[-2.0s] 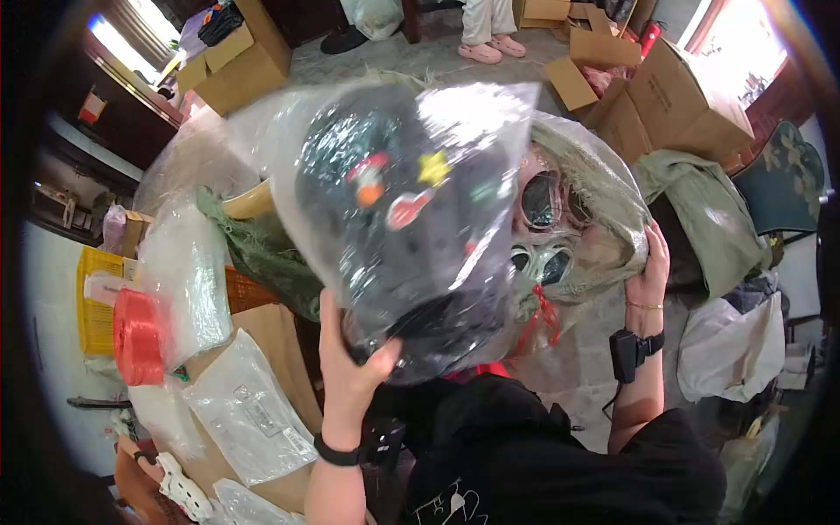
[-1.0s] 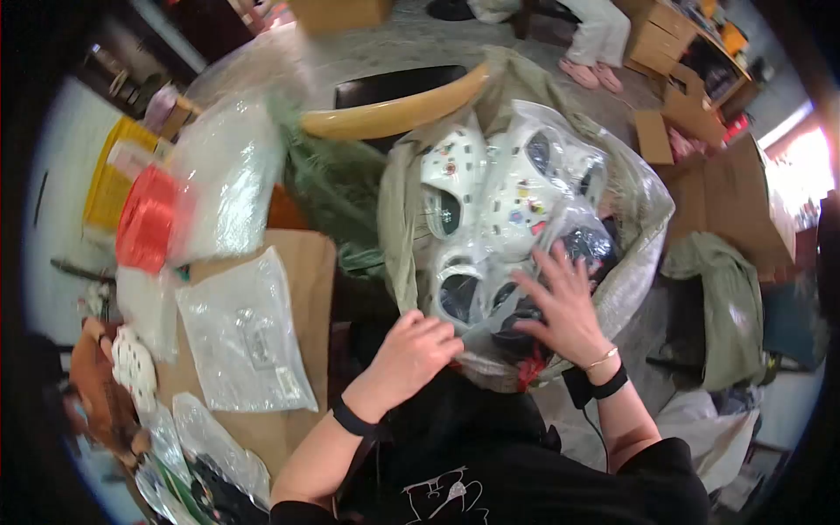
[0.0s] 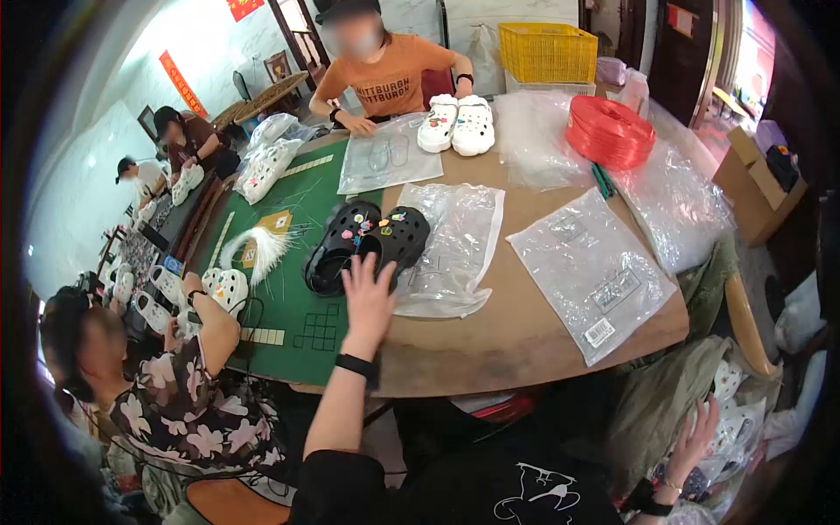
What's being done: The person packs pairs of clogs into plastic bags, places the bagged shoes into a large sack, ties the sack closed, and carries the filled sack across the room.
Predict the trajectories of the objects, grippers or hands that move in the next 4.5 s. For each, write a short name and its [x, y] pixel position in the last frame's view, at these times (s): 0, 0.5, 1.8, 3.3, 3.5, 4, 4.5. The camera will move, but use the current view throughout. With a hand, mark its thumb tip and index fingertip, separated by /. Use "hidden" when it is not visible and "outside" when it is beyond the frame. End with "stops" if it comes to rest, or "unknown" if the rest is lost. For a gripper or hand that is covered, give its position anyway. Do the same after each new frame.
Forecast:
pair of black clogs with charms: [367, 245] [347, 247] [404, 321] [421, 328] [489, 297] [599, 246] [418, 279]
clear plastic bag with white back and handle: hidden hidden hidden [359, 224] [359, 224] [380, 221] [236, 291]
left hand: [391, 293]/[390, 261] [345, 277]/[329, 271] [355, 350]/[344, 341] [398, 375]/[368, 347] [408, 345]/[385, 314] [371, 253]/[363, 251] [224, 311]/[223, 293]
right hand: [691, 416]/[701, 399] [477, 336]/[461, 311] [465, 333]/[473, 331] [427, 356]/[438, 334] [502, 328]/[518, 310] [609, 258]/[623, 250] [426, 282]/[440, 270]

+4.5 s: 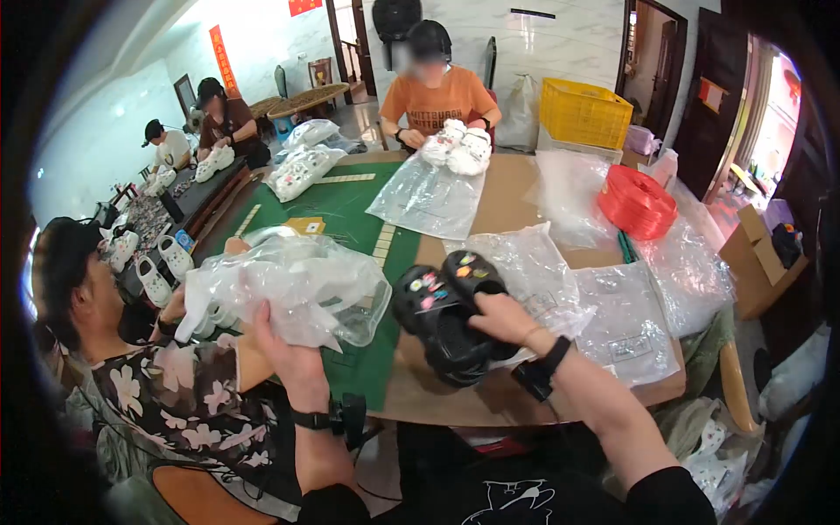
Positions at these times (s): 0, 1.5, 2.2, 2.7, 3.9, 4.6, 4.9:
pair of black clogs with charms: [453, 312] [528, 332] [527, 331] [527, 327] [527, 318] [536, 314] [562, 397]
clear plastic bag with white back and handle: [286, 289] [434, 321] [443, 322] [441, 327] [461, 320] [467, 336] [484, 308]
left hand: [266, 306]/[265, 286] [377, 323]/[363, 312] [425, 273]/[429, 263] [448, 257]/[446, 250] [427, 359]/[429, 358] [425, 385]/[430, 376] [447, 379]/[447, 373]
right hand: [471, 316]/[483, 307] [539, 344]/[549, 328] [538, 350]/[547, 332] [538, 348]/[547, 332] [537, 325]/[549, 313] [556, 324]/[568, 312] [603, 413]/[592, 378]

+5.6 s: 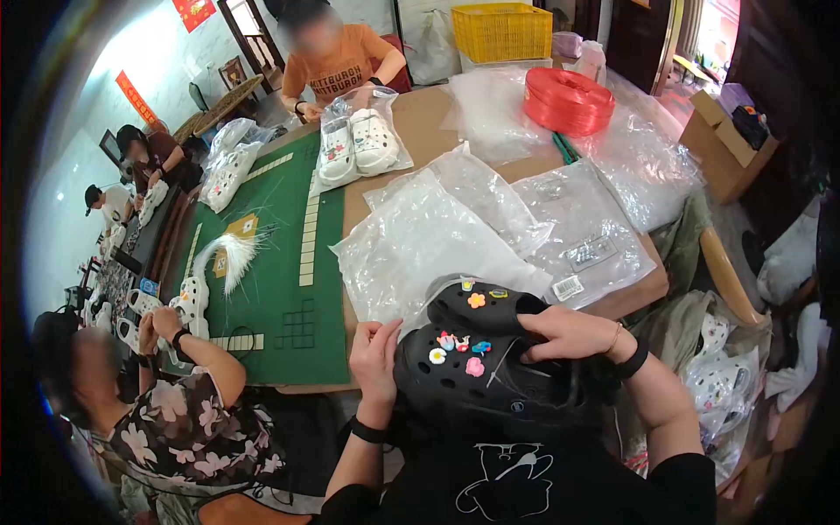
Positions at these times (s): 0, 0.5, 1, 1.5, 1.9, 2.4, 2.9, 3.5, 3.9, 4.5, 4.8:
pair of black clogs with charms: [492, 357] [481, 347] [469, 332] [457, 311] [483, 296] [522, 373] [554, 357] [513, 262] [534, 267] [479, 263] [478, 261]
clear plastic bag with white back and handle: [420, 256] [417, 258] [426, 256] [416, 250] [450, 225] [540, 210] [552, 214] [508, 229] [522, 239] [470, 253] [484, 254]
left hand: [395, 327]/[396, 317] [399, 337]/[399, 322] [393, 342]/[400, 323] [458, 364]/[446, 337] [465, 331]/[455, 311] [490, 351]/[483, 325] [485, 346]/[486, 337] [499, 363]/[486, 335] [483, 375]/[477, 374] [459, 373]/[451, 372] [493, 341]/[485, 308]
right hand: [526, 359]/[531, 336] [517, 355]/[518, 329] [506, 346]/[517, 324] [500, 343]/[507, 320] [518, 338]/[508, 304] [548, 319]/[528, 298] [550, 332]/[536, 308] [543, 312]/[548, 282] [545, 299]/[555, 274] [486, 289]/[507, 259] [488, 292]/[510, 258]

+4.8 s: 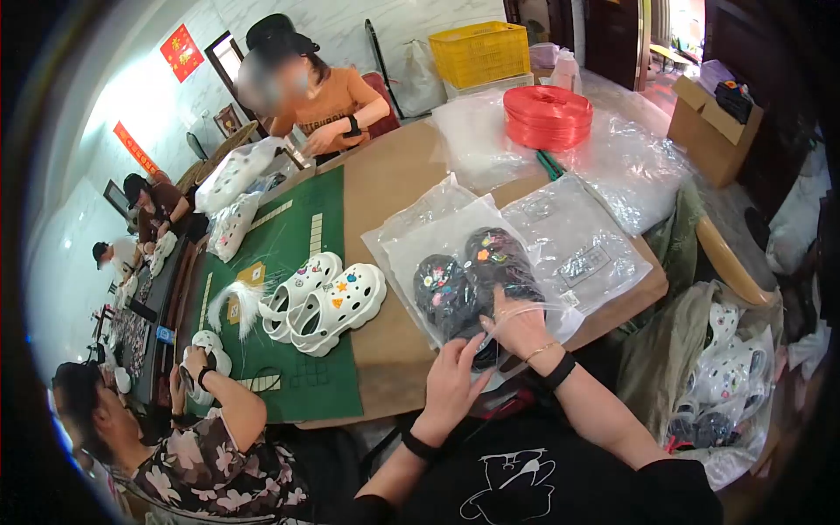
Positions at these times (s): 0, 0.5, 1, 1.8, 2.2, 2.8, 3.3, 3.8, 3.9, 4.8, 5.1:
pair of black clogs with charms: [475, 289] [469, 277] [465, 275] [469, 283] [469, 283] [469, 283] [469, 283] [469, 283] [469, 283] [680, 271] [753, 369]
clear plastic bag with white back and handle: [475, 282] [477, 281] [481, 284] [489, 296] [499, 299] [495, 299] [483, 302] [477, 302] [477, 302] [686, 281] [744, 379]
left hand: [490, 365]/[477, 334] [500, 360]/[508, 352] [493, 368]/[498, 355] [505, 370]/[513, 356] [592, 314]/[595, 299] [586, 315]/[586, 310] [525, 348]/[522, 346] [433, 342]/[414, 331] [428, 329]/[437, 327] [593, 340]/[599, 312] [697, 394]/[700, 370]
right hand: [484, 318]/[502, 283] [484, 306]/[490, 277] [486, 299]/[490, 269] [586, 305]/[587, 305] [598, 308]/[594, 310] [592, 305]/[588, 309] [594, 304]/[592, 307] [588, 280]/[589, 280] [561, 271]/[568, 265] [689, 369]/[721, 330] [743, 425]/[757, 419]

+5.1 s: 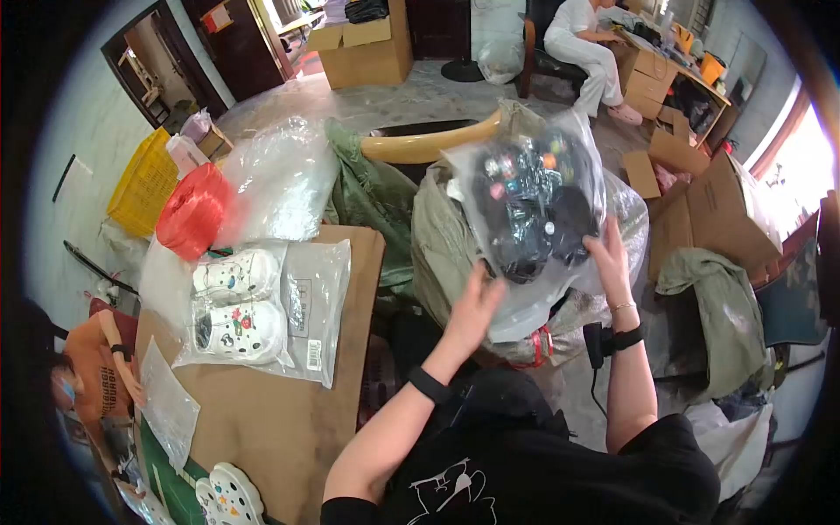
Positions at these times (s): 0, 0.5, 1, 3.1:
pair of black clogs with charms: [532, 203] [499, 225] [349, 260] hidden
clear plastic bag with white back and handle: [532, 220] [507, 237] [351, 267] hidden
left hand: [499, 285]/[482, 259] [400, 380]/[387, 355] [343, 456]/[316, 441] unknown
right hand: [588, 236]/[599, 211] [535, 211]/[541, 184] [218, 334]/[194, 317] unknown

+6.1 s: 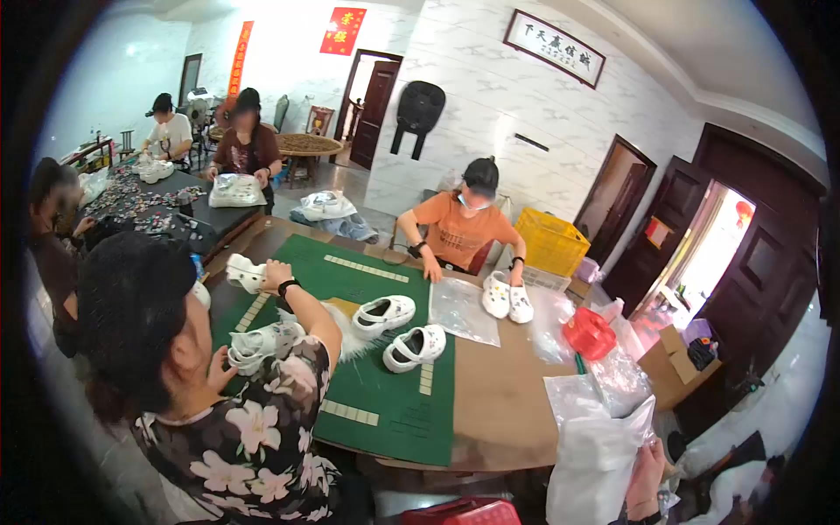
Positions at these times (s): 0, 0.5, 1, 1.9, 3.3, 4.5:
bagged pair of white clogs: hidden hidden [651, 512] hidden hidden [688, 503]
large green woven sack: hidden hidden [587, 517] [587, 517] [603, 524] [577, 523]
red plastic stool: [462, 512] [462, 512] [462, 512] outside outside outside
red plastic string: hidden hidden hidden outside [687, 479] outside

